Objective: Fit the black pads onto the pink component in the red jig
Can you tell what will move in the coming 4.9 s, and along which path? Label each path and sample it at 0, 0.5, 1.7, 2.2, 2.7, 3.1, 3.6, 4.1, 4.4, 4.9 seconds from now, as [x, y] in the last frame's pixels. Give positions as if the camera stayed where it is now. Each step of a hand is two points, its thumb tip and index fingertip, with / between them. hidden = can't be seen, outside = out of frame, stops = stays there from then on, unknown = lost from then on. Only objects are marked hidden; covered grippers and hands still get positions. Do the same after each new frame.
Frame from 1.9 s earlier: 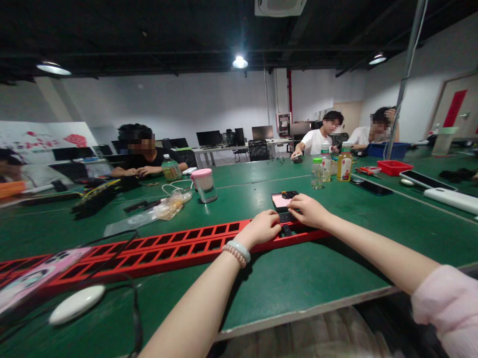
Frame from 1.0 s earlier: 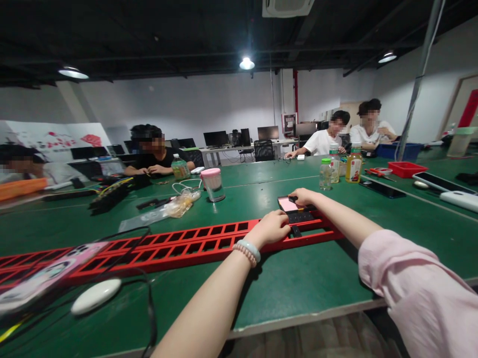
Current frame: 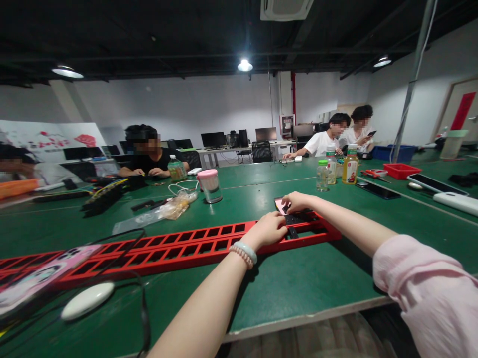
small black pad: [286, 207] [286, 199] [300, 223] [296, 227] stops
right hand: [289, 214]/[283, 207] [287, 202]/[284, 196] [302, 232]/[295, 217] [300, 237]/[290, 220] [299, 237]/[291, 221] [300, 238]/[290, 222] [300, 239]/[291, 227] [299, 237]/[294, 229] [298, 237]/[297, 232] [298, 238]/[297, 235]

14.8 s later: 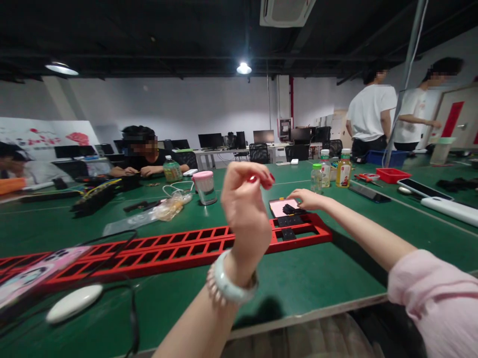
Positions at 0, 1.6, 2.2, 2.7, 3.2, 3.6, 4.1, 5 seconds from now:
small black pad: [299, 211] [286, 211] [300, 212] [297, 222] [297, 226] [296, 227] [294, 227] [291, 229]
left hand: [252, 185]/[266, 187] [283, 221]/[284, 221] [288, 223]/[283, 215] stops
right hand: [299, 205]/[286, 201] [286, 215]/[280, 212] [302, 223]/[296, 211] [301, 235]/[295, 224] [300, 238]/[294, 226] [300, 239]/[299, 229] [299, 239]/[296, 229] [297, 239]/[295, 233]

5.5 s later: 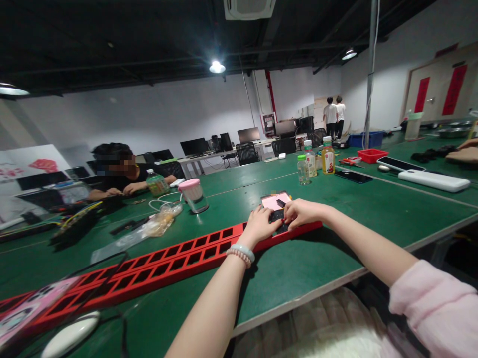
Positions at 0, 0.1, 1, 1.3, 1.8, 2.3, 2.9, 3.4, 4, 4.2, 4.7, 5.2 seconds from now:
small black pad: [281, 203] [281, 203] [281, 203] [281, 203] [281, 202] [282, 203] [286, 197] [290, 195] [290, 207] [289, 208] [290, 212] [290, 212]
left hand: [282, 221]/[275, 214] [282, 220]/[275, 215] [282, 221]/[276, 214] [281, 221]/[276, 215] [281, 221]/[276, 215] [281, 221]/[276, 215] [281, 220]/[276, 214] [281, 221]/[275, 215] [286, 224]/[292, 220] [290, 229]/[296, 223] [292, 231]/[297, 228] [292, 230]/[294, 228]
right hand: [289, 233]/[289, 228] [290, 232]/[289, 228] [283, 217]/[284, 220] [282, 201]/[281, 204] [283, 199]/[279, 198] [281, 204]/[278, 206] [286, 200]/[280, 197] [290, 200]/[286, 194] [296, 225]/[292, 214] [297, 228]/[294, 215] stops

